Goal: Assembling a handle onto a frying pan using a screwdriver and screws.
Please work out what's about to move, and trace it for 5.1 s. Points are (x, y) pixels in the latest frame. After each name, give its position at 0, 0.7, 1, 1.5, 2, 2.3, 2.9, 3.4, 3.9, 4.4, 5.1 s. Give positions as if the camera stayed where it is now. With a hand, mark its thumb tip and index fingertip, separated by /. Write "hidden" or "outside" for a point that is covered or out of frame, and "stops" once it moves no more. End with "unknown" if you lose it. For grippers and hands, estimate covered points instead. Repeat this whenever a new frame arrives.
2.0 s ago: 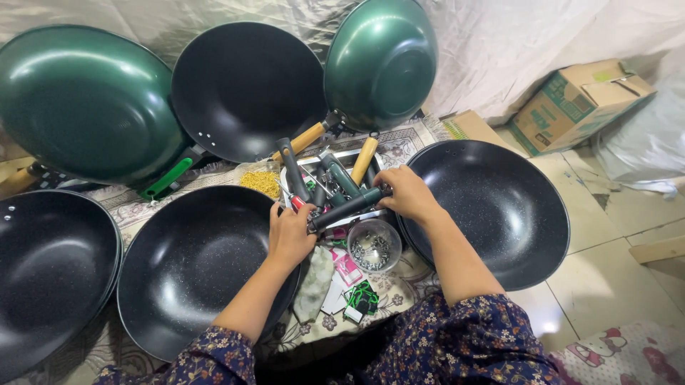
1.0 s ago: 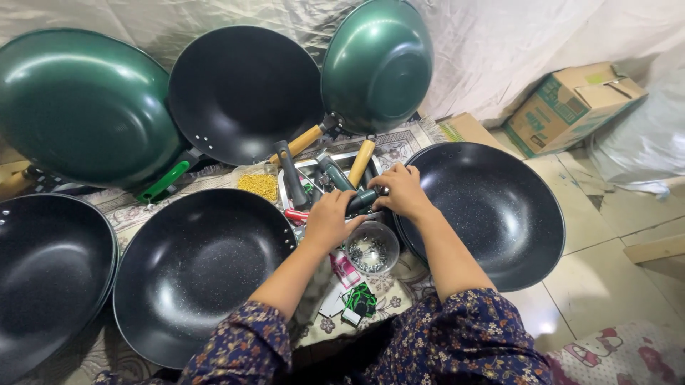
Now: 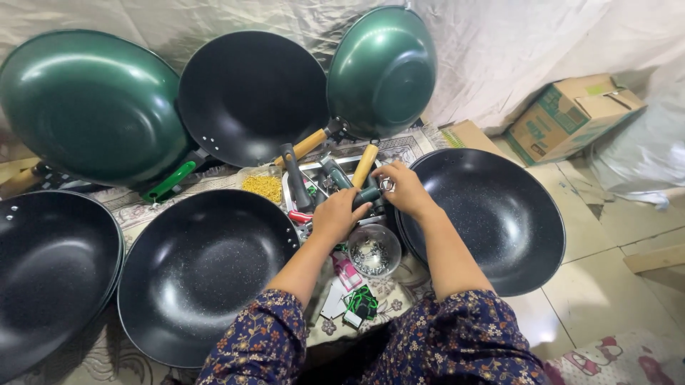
right hand: (386, 196)/(375, 177) (388, 187)/(381, 175) (383, 183)/(382, 178) (384, 191)/(380, 186) (384, 188)/(386, 182) (386, 192)/(386, 185) (382, 198)/(384, 185) (385, 185)/(384, 178) (385, 190)/(385, 184) stops

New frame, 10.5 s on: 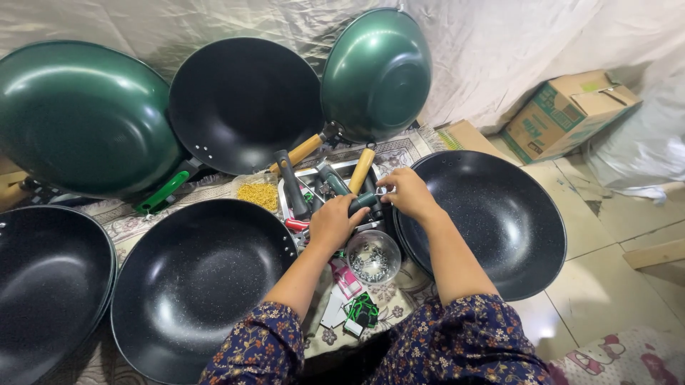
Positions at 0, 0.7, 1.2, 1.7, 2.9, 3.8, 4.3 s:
right hand: (382, 202)/(379, 188) (377, 188)/(380, 186) (379, 201)/(380, 187) (380, 192)/(380, 188) (376, 189)/(378, 189) (383, 196)/(379, 191) (379, 192)/(378, 187)

